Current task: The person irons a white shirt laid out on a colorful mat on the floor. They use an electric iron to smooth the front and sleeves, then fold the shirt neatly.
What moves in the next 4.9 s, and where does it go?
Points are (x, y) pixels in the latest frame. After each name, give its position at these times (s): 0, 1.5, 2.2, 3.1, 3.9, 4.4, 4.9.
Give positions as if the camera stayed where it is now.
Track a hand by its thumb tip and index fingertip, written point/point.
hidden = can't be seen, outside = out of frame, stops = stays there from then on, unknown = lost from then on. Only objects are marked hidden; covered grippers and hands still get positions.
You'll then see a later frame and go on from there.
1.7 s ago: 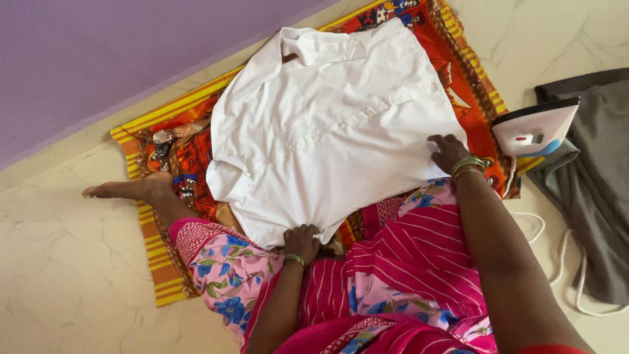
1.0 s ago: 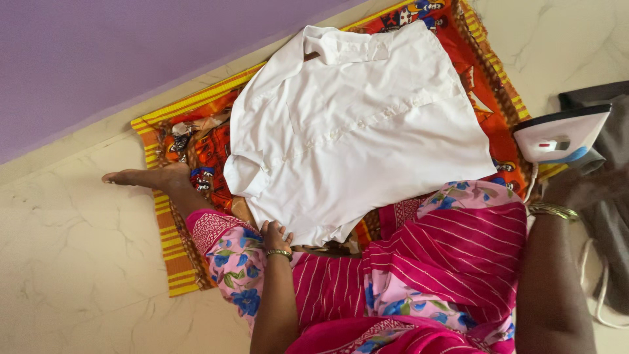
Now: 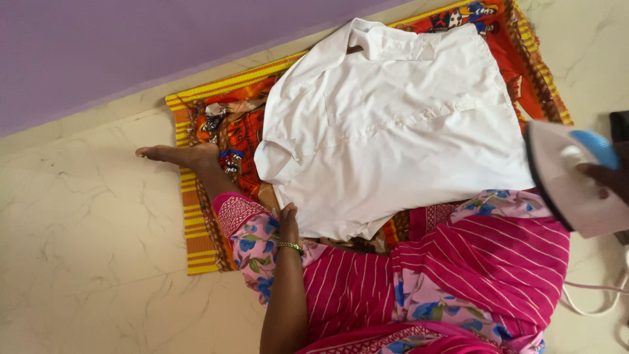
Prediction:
white and blue electric iron: (575, 177) (322, 189) (452, 148) (381, 179) (435, 152) (513, 133) (523, 148)
white button-up shirt: (387, 131) (386, 122) (384, 126) (400, 125) stops
left hand: (294, 205)/(293, 200) (272, 169)/(268, 167) (271, 174)/(268, 167) (330, 186)/(312, 170) (331, 190)/(312, 173) stops
right hand: (559, 193)/(565, 181) (331, 211)/(322, 176) (445, 166)/(467, 130) (392, 201)/(385, 166) (439, 172)/(442, 136) (504, 146)/(531, 113) (505, 156)/(553, 131)

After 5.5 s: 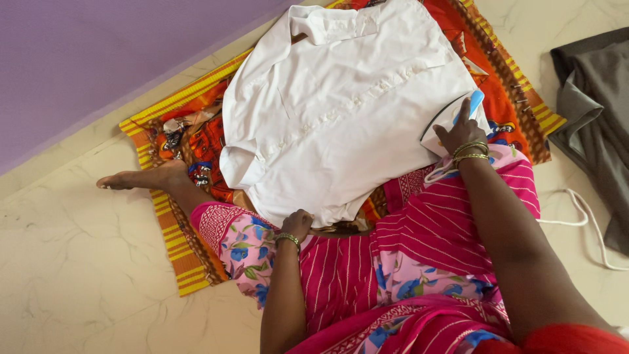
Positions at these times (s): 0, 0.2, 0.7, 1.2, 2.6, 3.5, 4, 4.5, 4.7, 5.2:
white and blue electric iron: (455, 124) (448, 125) (410, 126) (354, 165) (381, 124) (348, 147) (304, 168) (322, 148) (358, 125) (438, 98)
left hand: (314, 216)/(308, 217) (317, 220)/(307, 219) (331, 214)/(326, 209) (338, 224)/(335, 222) (331, 224)/(334, 219) (257, 145)/(247, 148) (235, 147)/(234, 153) (236, 152)/(234, 153) stops
right hand: (435, 129)/(473, 97) (431, 132)/(466, 98) (409, 146)/(431, 108) (369, 180)/(361, 145) (388, 144)/(395, 107) (369, 163)/(358, 128) (326, 185)/(308, 158) (335, 169)/(324, 141) (366, 148)/(361, 117) (435, 119)/(449, 84)

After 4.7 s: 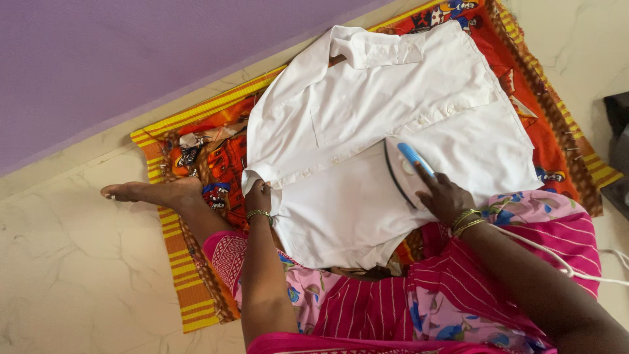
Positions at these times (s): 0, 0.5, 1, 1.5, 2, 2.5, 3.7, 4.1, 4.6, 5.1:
white and blue electric iron: (412, 170) (502, 149) (490, 152) (548, 142) (550, 143) (415, 161) (285, 118) (287, 152) (332, 131) (306, 103)
white button-up shirt: (382, 144) (386, 147) (390, 146) (395, 145) (389, 143) stops
left hand: (269, 182)/(266, 183) (268, 185)/(265, 188) (301, 205)/(294, 193) (345, 245)/(340, 245) (344, 239)/(340, 239) (298, 210)/(295, 203) (341, 209)/(328, 188) stops
right hand: (418, 196)/(416, 163) (497, 171)/(515, 136) (493, 176)/(498, 142) (533, 164)/(562, 129) (535, 162)/(590, 130) (427, 187)/(437, 145) (290, 140)/(277, 111) (300, 174)/(282, 146) (341, 155)/(336, 122) (314, 126)/(304, 95)

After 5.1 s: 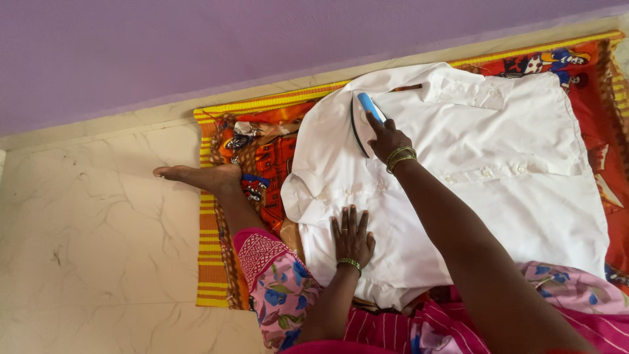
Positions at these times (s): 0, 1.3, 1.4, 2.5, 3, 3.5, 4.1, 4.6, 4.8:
white and blue electric iron: (370, 121) (439, 136) (438, 136) (415, 156) (413, 155) (412, 154) (456, 126) (540, 112) (521, 115)
white button-up shirt: (440, 184) (440, 184) (440, 184) (443, 176) (457, 171) (456, 176) stops
left hand: (370, 234)/(365, 210) (368, 232)/(363, 208) (367, 232)/(362, 210) (410, 94)/(416, 83) (344, 52)/(328, 36) (360, 145)/(360, 133) (373, 140)/(364, 118) (373, 141)/(364, 118) (380, 145)/(369, 123)
right hand: (370, 145)/(370, 112) (445, 190)/(458, 151) (443, 182)/(455, 146) (434, 188)/(424, 160) (433, 187)/(423, 159) (431, 188)/(430, 150) (462, 162)/(480, 124) (527, 144)/(574, 110) (511, 148)/(553, 112)

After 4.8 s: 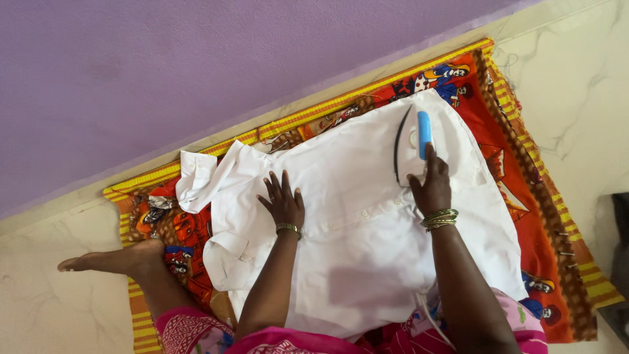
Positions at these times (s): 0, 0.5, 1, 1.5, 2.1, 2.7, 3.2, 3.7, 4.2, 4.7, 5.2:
white and blue electric iron: (417, 145) (333, 193) (353, 178) (462, 146) (441, 144) (331, 188) (350, 173) stops
left hand: (300, 191)/(285, 172) (314, 219)/(297, 203) stops
right hand: (409, 178)/(432, 143) (348, 227)/(342, 190) (367, 208)/(362, 173) (458, 179)/(482, 144) (445, 176)/(463, 142) (348, 217)/(336, 188) (360, 202)/(358, 171) (422, 95)/(437, 86) (435, 78)/(439, 75) (383, 206)/(384, 173) (362, 211)/(359, 179)

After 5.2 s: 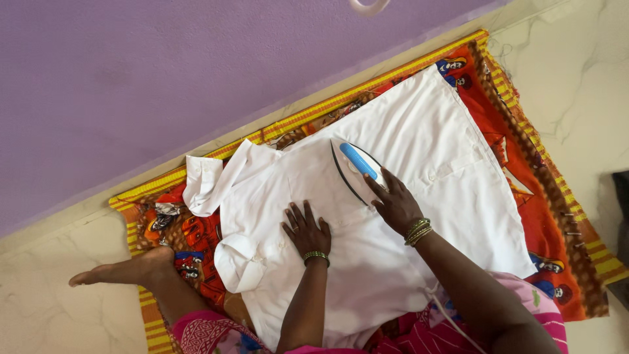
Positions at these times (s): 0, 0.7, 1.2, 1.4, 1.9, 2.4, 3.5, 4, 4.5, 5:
white and blue electric iron: (359, 170) (358, 172) (358, 172) (355, 170) (401, 137) (445, 125) (372, 151) (464, 118) (437, 122) (442, 120)
right hand: (372, 204)/(367, 172) (476, 155)/(482, 155) (443, 154)/(453, 141) (367, 200)/(370, 166) (406, 170)/(408, 137) (440, 156)/(452, 124) (385, 179)/(379, 151) (457, 150)/(473, 117) (438, 153)/(453, 121) (434, 150)/(465, 117)

